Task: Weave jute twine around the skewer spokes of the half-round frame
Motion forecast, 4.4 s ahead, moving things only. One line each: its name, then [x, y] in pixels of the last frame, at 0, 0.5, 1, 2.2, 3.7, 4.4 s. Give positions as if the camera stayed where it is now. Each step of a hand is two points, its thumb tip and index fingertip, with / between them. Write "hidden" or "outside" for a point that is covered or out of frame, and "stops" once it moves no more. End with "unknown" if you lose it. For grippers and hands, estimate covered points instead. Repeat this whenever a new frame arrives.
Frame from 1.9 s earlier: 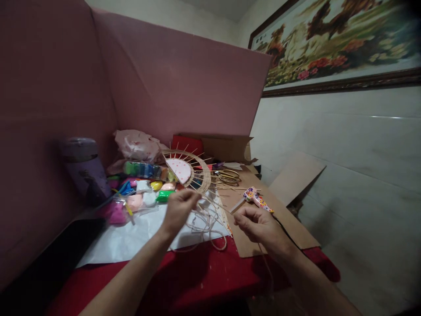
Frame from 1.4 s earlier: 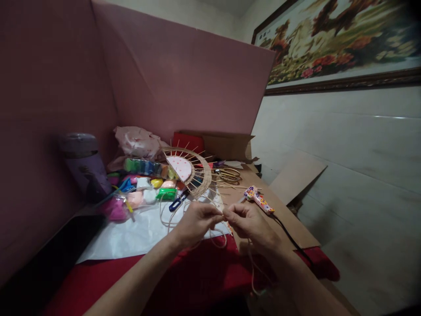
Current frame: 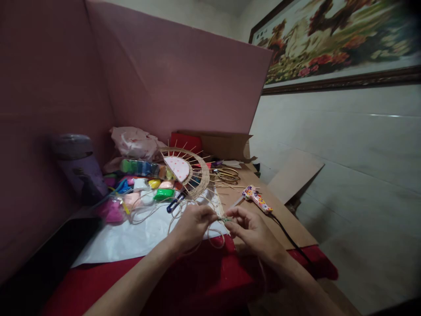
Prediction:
jute twine: [210, 219] [201, 224] [206, 226] [211, 223] [199, 233] [199, 225]
small green tie: [227, 219] [205, 204] [217, 212] [247, 208] hidden hidden
left hand: [217, 215]/[215, 225] [206, 199]/[203, 207] [217, 207]/[214, 216] [215, 205]/[214, 214] [179, 182]/[179, 181] [183, 170]/[184, 168]
right hand: [226, 219]/[225, 221] [262, 214]/[267, 225] [243, 214]/[236, 215] [249, 194]/[246, 194] [224, 210]/[225, 220] [219, 188]/[218, 198]

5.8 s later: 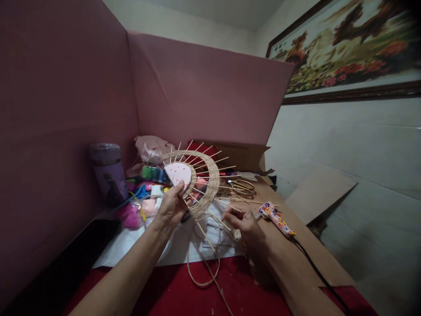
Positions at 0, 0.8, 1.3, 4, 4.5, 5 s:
half-round woven frame with skewer spokes: [191, 178] [185, 178] [194, 182] [207, 192] stops
left hand: [186, 183]/[188, 181] [180, 183]/[182, 181] [187, 186]/[190, 185] [217, 221]/[220, 227] [217, 213]/[220, 222] [215, 218]/[218, 222]
right hand: [223, 214]/[225, 222] [227, 228]/[225, 233] [222, 214]/[224, 219] unknown

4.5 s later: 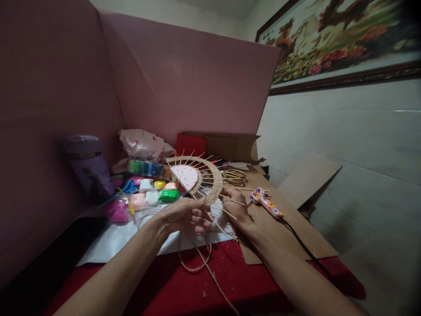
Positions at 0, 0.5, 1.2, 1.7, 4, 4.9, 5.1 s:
half-round woven frame with skewer spokes: [195, 179] [194, 179] [194, 177] [195, 177] [188, 170] [169, 165] [171, 167]
jute twine: hidden hidden [201, 244] [201, 244] [200, 241] [202, 230] [204, 229]
left hand: [206, 201]/[210, 210] [204, 206]/[207, 210] [204, 202]/[205, 204] [203, 201]/[205, 201] [187, 171]/[189, 170] [173, 169]/[172, 168] [174, 170]/[173, 170]

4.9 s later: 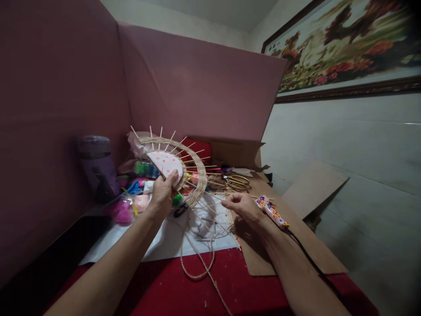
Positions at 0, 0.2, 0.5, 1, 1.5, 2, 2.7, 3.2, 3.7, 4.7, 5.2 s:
half-round woven frame with skewer spokes: [176, 168] [177, 170] [188, 176] [189, 178] [182, 176] [183, 176] [193, 181] [194, 181] [191, 177] [193, 185] [193, 185]
jute twine: [205, 235] [207, 234] [210, 237] [211, 237] [210, 236] [212, 236] [215, 240] [218, 243] [218, 243] [221, 246] [223, 246]
left hand: [179, 172]/[178, 171] [180, 173]/[179, 173] [190, 180]/[189, 179] [188, 180]/[189, 180] [183, 178]/[183, 176] [183, 177]/[183, 176] [190, 182]/[193, 182] [189, 181]/[191, 182] [183, 178]/[186, 179] [187, 182]/[191, 181] [187, 181]/[189, 186]
right hand: [221, 202]/[229, 206] [224, 195]/[228, 200] [226, 194]/[226, 197] [230, 191]/[229, 194] [233, 190]/[232, 193] [237, 187]/[236, 189] [238, 186]/[238, 188] [238, 185]/[239, 188] [241, 186]/[238, 189] stops

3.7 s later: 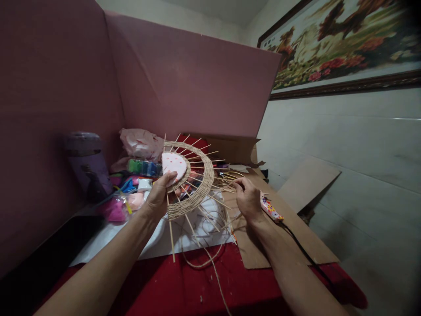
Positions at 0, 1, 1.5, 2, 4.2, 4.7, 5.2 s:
half-round woven frame with skewer spokes: [185, 174] [187, 181] [188, 182] [186, 183] [184, 189] [188, 192] [192, 195]
jute twine: [213, 239] [217, 242] [218, 242] [218, 241] [219, 233] [222, 235] [221, 249]
left hand: [177, 174]/[181, 176] [181, 179]/[185, 177] [181, 178]/[183, 183] [176, 178]/[179, 174] [172, 185]/[175, 182] unknown
right hand: [236, 182]/[233, 185] [238, 179]/[237, 182] [238, 180]/[236, 184] [242, 178]/[240, 179] [244, 176]/[243, 178] [244, 174]/[245, 181] [238, 177]/[240, 181]

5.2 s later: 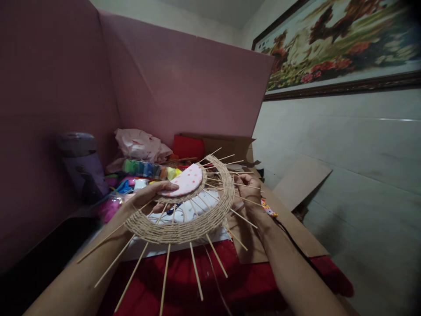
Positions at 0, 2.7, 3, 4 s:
half-round woven frame with skewer spokes: [189, 194] [222, 158] [231, 166] [217, 191]
jute twine: [217, 246] [178, 229] [178, 229] [177, 215]
left hand: [175, 189]/[180, 187] [239, 179]/[235, 175] [222, 186]/[220, 187] [193, 183]/[195, 176]
right hand: [233, 176]/[236, 180] [236, 174]/[233, 168] [250, 171]/[244, 168] [230, 179]/[226, 177]

